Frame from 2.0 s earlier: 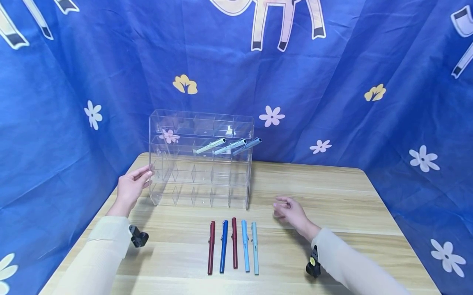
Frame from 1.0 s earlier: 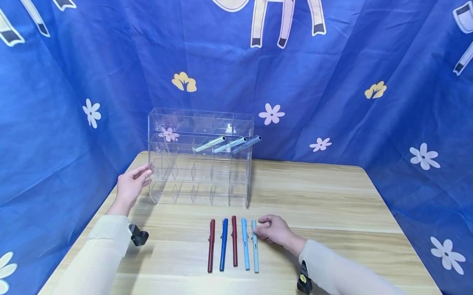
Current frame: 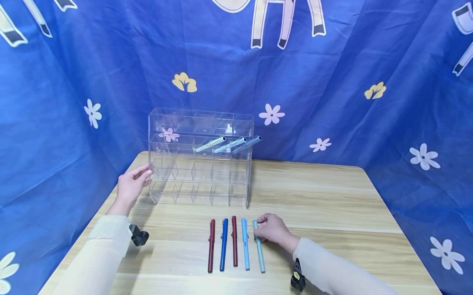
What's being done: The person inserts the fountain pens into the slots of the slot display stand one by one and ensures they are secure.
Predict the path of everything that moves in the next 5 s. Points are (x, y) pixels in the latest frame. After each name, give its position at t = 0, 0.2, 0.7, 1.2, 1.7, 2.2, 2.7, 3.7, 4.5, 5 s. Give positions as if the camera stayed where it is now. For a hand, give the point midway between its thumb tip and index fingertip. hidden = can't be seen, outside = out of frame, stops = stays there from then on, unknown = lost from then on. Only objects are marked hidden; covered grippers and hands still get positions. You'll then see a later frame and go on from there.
pale teal fountain pen: (259, 246) (260, 245) (266, 227) (268, 199) (260, 179) (243, 169) (227, 163) (212, 163) (209, 168) (209, 169)
right hand: (244, 230) (245, 229) (254, 210) (264, 190) (260, 177) (243, 168) (224, 162) (204, 162) (203, 166) (205, 168)

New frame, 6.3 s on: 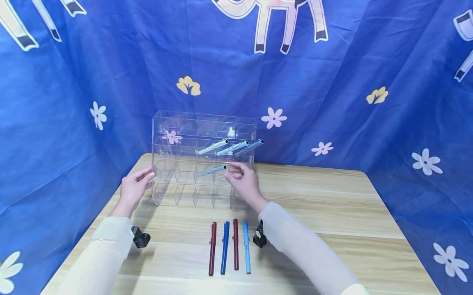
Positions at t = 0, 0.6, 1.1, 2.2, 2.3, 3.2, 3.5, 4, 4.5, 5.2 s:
light blue fountain pen: (247, 247) (247, 247) (247, 247) (247, 247) (247, 247) (250, 246) (252, 244) (255, 238) (252, 214) (250, 173)
right hand: (214, 170) (240, 184) (252, 198) (237, 227) (235, 228) (233, 232) (235, 230) (240, 223) (243, 203) (245, 168)

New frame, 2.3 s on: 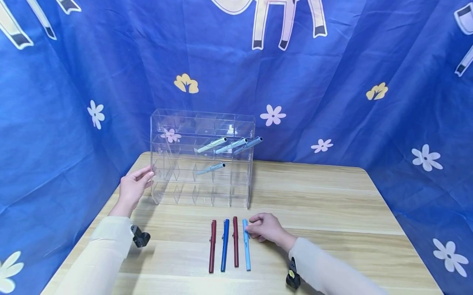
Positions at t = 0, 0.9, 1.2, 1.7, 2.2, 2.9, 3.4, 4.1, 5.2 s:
light blue fountain pen: (247, 245) (250, 244) (251, 242) (254, 236) (251, 212) (249, 171) (241, 164) (231, 168) (230, 170)
right hand: (234, 226) (233, 230) (234, 228) (240, 221) (242, 201) (244, 167) (235, 162) (221, 166) (221, 169)

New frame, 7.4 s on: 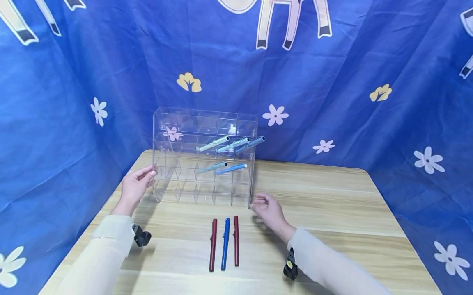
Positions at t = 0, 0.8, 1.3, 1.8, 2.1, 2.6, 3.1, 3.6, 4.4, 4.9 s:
dark red fountain pen: (236, 241) (236, 241) (237, 241) (240, 239) (241, 238) (241, 233) (246, 214) (261, 184) (267, 168) (256, 169)
right hand: (240, 202) (226, 223) (221, 228) (224, 230) (225, 230) (228, 227) (236, 208) (255, 181) (259, 167) (247, 168)

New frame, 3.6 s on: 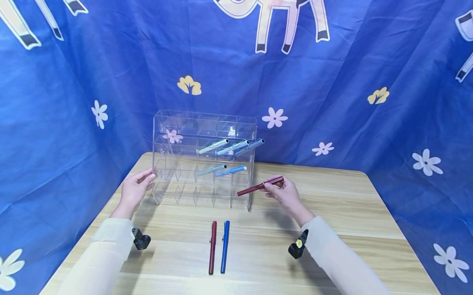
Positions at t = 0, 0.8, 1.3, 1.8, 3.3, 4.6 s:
dark red fountain pen: (260, 186) (267, 170) (256, 171) (250, 172) stops
right hand: (255, 183) (258, 169) (246, 170) (238, 171) (241, 167) (249, 173)

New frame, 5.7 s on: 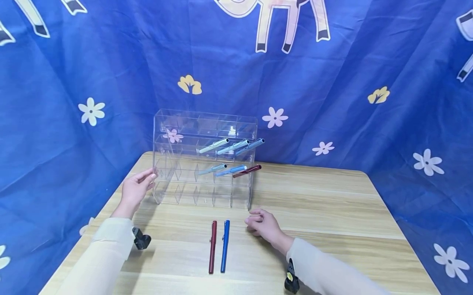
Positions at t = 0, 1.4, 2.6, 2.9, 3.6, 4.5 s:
dark blue fountain pen: (225, 247) (225, 246) (227, 242) (227, 233) (230, 200) (231, 190)
right hand: (236, 218) (212, 231) (214, 225) (217, 220) (224, 195) (222, 190)

